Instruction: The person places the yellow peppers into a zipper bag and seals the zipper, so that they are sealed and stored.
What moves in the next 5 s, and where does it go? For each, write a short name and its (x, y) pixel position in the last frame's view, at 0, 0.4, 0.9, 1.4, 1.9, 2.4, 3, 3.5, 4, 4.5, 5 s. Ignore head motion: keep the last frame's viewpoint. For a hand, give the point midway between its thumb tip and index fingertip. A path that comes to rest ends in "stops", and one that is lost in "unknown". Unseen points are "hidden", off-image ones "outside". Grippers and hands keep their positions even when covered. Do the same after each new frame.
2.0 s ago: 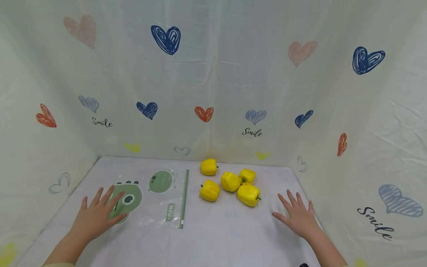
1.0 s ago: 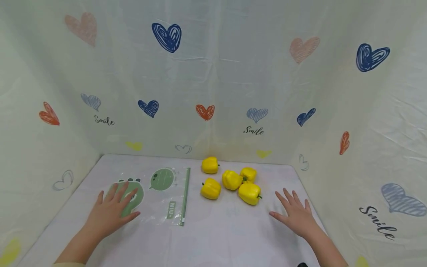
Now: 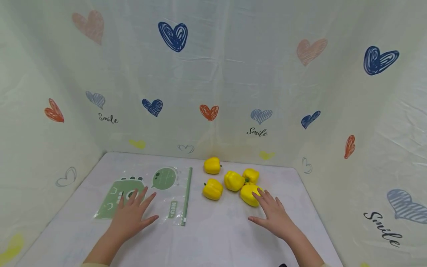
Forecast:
clear zipper bag with green dinosaur print: (148, 192) (148, 192) (148, 192) (148, 192) (148, 193) (152, 196) (150, 198) (152, 202) stops
left hand: (152, 208) (159, 207) (166, 210) (168, 210) (169, 212) (167, 219) (157, 226) (152, 233) (148, 240) (142, 236) (143, 227)
right hand: (248, 207) (235, 207) (220, 211) (210, 212) (201, 210) (194, 210) (190, 213) (186, 214) (180, 215) (176, 217) (174, 216)

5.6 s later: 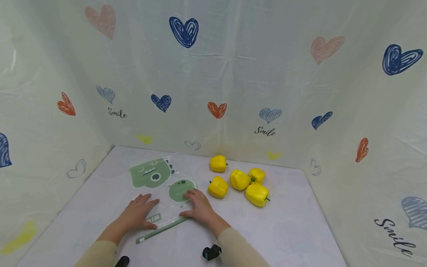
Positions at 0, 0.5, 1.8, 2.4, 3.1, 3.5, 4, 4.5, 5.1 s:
left hand: (153, 217) (154, 217) (161, 221) (161, 220) (159, 220) (159, 220) (160, 217) (161, 217) (160, 210)
right hand: (178, 207) (179, 207) (179, 204) (179, 208) (178, 219) (179, 219) (178, 210) (177, 200) (179, 192)

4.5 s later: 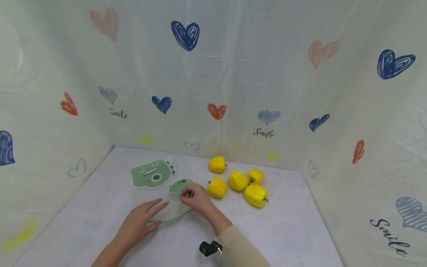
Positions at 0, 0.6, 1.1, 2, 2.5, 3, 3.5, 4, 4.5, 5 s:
clear zipper bag with green dinosaur print: (162, 191) (163, 187) (166, 186) (170, 184) stops
yellow bell pepper: (218, 188) (218, 188) (218, 188) (218, 188) (218, 187) (217, 187) (218, 187) (218, 187) (220, 191) (223, 198)
left hand: (160, 215) (160, 208) (160, 201) (159, 191) (157, 191) (157, 192) (157, 193) (158, 193) (159, 195) (160, 196)
right hand: (177, 199) (178, 191) (181, 187) (214, 186) (218, 189) (217, 193) (216, 194) (216, 195) (220, 197) (224, 204)

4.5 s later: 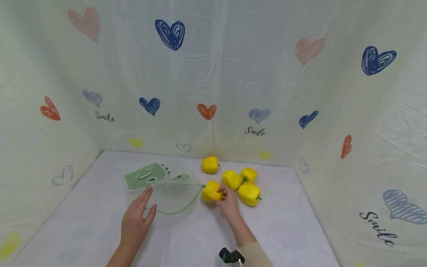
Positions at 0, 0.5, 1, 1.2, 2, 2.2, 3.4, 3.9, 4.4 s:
yellow bell pepper: (213, 192) (216, 199) (215, 205) (211, 205) (193, 207) (191, 208) (183, 208) (183, 201) (181, 199)
left hand: (149, 199) (150, 201) (153, 202) (155, 203) (162, 209) (163, 210) (167, 216) stops
right hand: (213, 199) (217, 205) (217, 211) (214, 212) (195, 211) (193, 211) (181, 206) (180, 202) (179, 196)

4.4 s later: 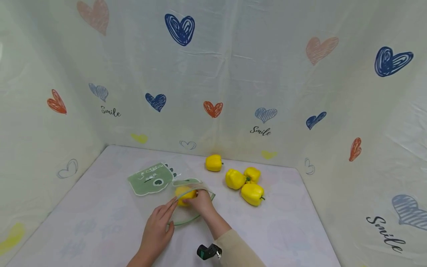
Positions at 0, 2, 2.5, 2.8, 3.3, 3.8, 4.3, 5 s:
yellow bell pepper: (185, 197) (176, 188) stops
left hand: (171, 214) (167, 211) (163, 209) (162, 208) (160, 206) (156, 204) stops
right hand: (183, 194) (178, 190) (177, 194) (179, 200) (188, 206) (209, 205) (227, 205) (243, 208)

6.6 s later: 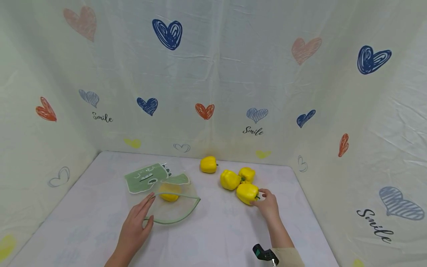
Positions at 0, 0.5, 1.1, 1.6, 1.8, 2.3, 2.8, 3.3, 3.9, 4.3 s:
yellow bell pepper: (248, 194) (248, 194) (248, 194) (247, 194) (246, 196) (239, 201) (229, 207) (218, 209) (205, 210) (191, 214)
right hand: (255, 198) (253, 195) (252, 194) (251, 196) (250, 197) (243, 202) (232, 208) (221, 210) (208, 212) (194, 214)

